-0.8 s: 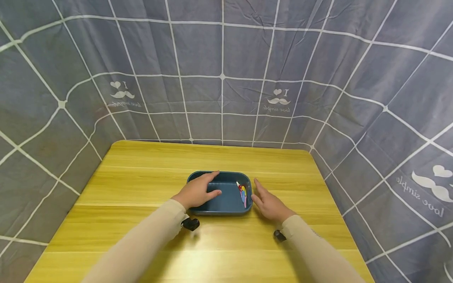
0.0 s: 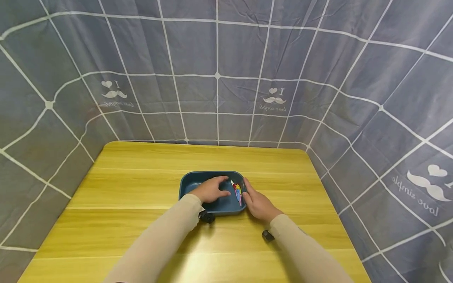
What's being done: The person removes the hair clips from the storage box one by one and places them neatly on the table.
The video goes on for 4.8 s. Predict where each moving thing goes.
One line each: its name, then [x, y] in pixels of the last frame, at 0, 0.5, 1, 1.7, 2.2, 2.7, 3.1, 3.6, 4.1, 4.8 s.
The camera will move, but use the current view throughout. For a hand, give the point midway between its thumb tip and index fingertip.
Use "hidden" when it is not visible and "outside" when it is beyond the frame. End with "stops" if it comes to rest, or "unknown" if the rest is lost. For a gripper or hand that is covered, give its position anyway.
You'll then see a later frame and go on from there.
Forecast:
yellow hair clip: [239, 188] [239, 188] [238, 188] hidden hidden hidden hidden [233, 184] [223, 170] [194, 164]
left hand: [227, 186] [234, 184] [237, 190] [236, 190] [234, 188] [233, 188] [231, 186] [231, 183] [223, 170] [195, 163]

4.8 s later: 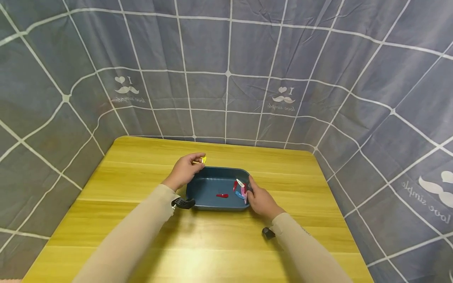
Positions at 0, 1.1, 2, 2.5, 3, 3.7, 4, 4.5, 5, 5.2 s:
yellow hair clip: [202, 160] [164, 168] [174, 173] [179, 174] [181, 174] stops
left hand: [203, 160] [162, 168] [172, 172] [178, 175] [180, 175] [182, 175] [182, 176] [182, 175] [180, 166] [184, 160]

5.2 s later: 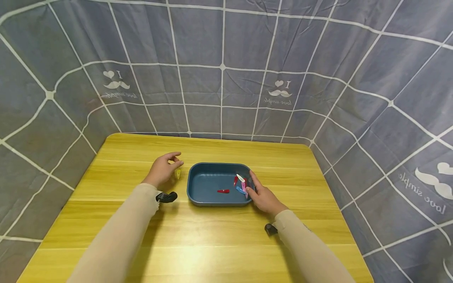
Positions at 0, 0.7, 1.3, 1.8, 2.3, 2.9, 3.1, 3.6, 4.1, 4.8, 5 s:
red hair clip: [224, 191] [224, 191] [224, 191] [224, 191] [226, 190] [226, 189] [226, 188] [222, 183] [221, 172] [213, 163] [210, 162]
left hand: [179, 158] [217, 171] [224, 180] [227, 190] [226, 192] [224, 190] [224, 189] [222, 184] [220, 175] [212, 166] [209, 164]

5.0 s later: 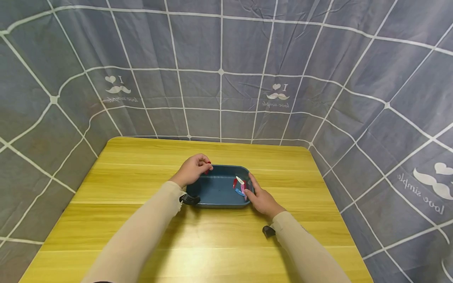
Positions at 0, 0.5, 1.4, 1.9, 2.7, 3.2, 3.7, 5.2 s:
red hair clip: [209, 164] [195, 160] [175, 158] [172, 156] [164, 162] [164, 165] [169, 169] [173, 174]
left hand: [208, 166] [194, 164] [173, 161] [168, 156] [162, 162] [162, 165] [166, 170] [172, 174]

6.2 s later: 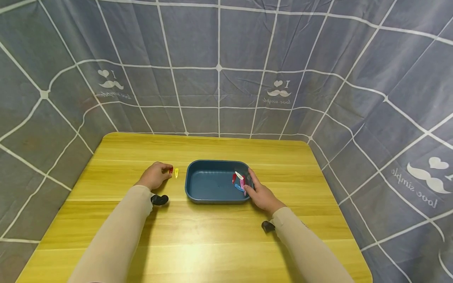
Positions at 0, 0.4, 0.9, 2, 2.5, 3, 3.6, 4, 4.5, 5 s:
left hand: [170, 172] [170, 172] [170, 172] [170, 174] [167, 160] [207, 162] [227, 176] [231, 180] stops

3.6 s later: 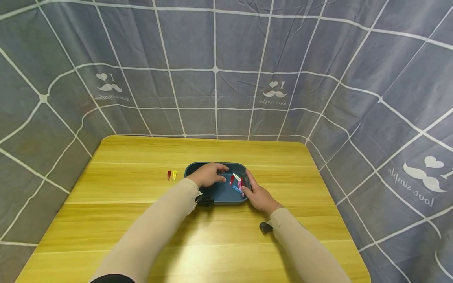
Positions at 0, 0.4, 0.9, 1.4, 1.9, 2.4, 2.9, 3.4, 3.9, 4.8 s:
red hair clip: [232, 180] [232, 180] [233, 179] [233, 178] hidden hidden hidden hidden [230, 178] [201, 156]
left hand: [225, 175] [229, 180] [233, 180] [232, 180] [232, 183] [232, 184] [231, 184] [230, 183] [229, 181] [201, 158]

